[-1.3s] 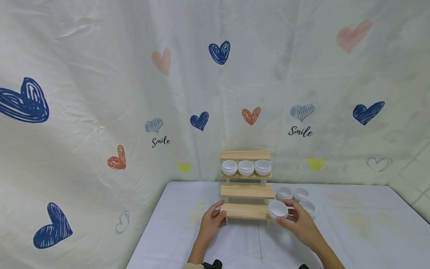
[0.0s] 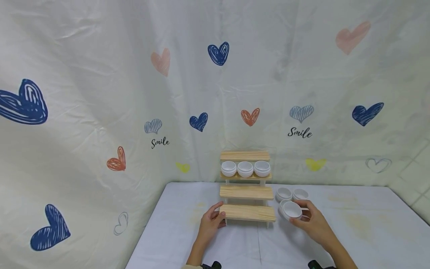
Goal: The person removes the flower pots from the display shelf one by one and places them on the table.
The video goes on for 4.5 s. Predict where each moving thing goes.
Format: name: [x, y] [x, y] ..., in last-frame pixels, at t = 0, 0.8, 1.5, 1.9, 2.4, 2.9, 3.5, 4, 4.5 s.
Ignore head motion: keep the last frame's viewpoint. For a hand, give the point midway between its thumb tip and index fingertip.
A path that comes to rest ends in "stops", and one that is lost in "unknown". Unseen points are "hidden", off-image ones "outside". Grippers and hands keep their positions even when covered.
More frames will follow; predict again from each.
small white flower pot: [292, 211] [293, 215] [292, 220] [293, 222] stops
right hand: [297, 211] [299, 215] [299, 221] [299, 223] stops

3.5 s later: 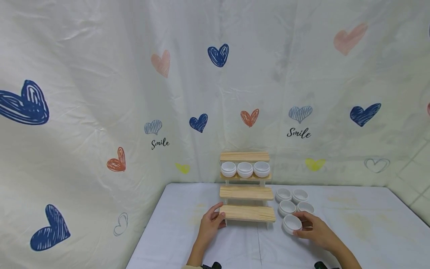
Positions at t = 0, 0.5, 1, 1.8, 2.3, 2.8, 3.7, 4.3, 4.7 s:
right hand: [299, 224] [299, 224] [299, 225] [302, 211] [289, 191] [276, 171] [267, 167] stops

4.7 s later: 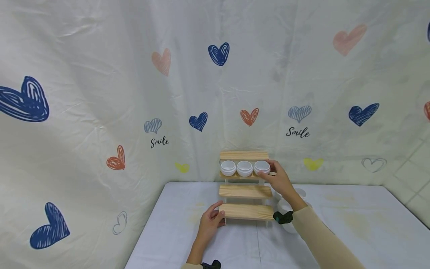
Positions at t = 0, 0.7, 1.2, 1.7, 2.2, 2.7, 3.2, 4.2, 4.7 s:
small white flower pot: [262, 168] [262, 169] [265, 170] [270, 169] [271, 173] [275, 179] [281, 189] [299, 204] [305, 211]
right hand: [267, 167] [268, 168] [271, 169] [276, 169] [277, 173] [281, 178] [286, 188] [304, 203] [310, 211]

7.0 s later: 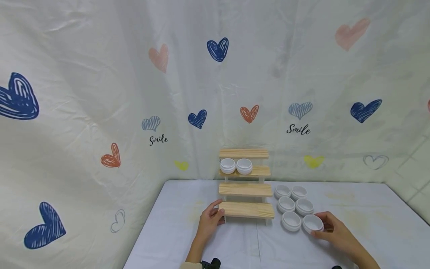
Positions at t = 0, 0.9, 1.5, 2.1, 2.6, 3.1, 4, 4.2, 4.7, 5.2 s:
right hand: [319, 225] [319, 224] [319, 225] [319, 224] [319, 224] [323, 219] [282, 189] [273, 181] [260, 169] [255, 166]

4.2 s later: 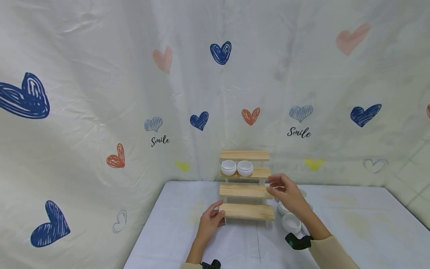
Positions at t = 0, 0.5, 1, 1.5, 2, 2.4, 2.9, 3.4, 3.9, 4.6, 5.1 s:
right hand: [274, 182] [261, 171] [256, 168] [252, 167] [251, 167] [251, 167] [250, 168] [252, 168] [252, 168] stops

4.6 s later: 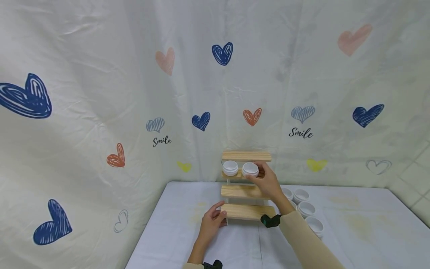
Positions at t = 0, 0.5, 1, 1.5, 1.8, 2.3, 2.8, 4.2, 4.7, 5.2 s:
small white flower pot: [250, 170] [251, 170] [254, 172] [255, 176] [258, 178] [262, 182] [267, 186] [281, 201] [287, 208] [293, 213]
right hand: [255, 170] [256, 170] [260, 172] [261, 175] [263, 178] [267, 181] [271, 185] [286, 200] [291, 207] [297, 213]

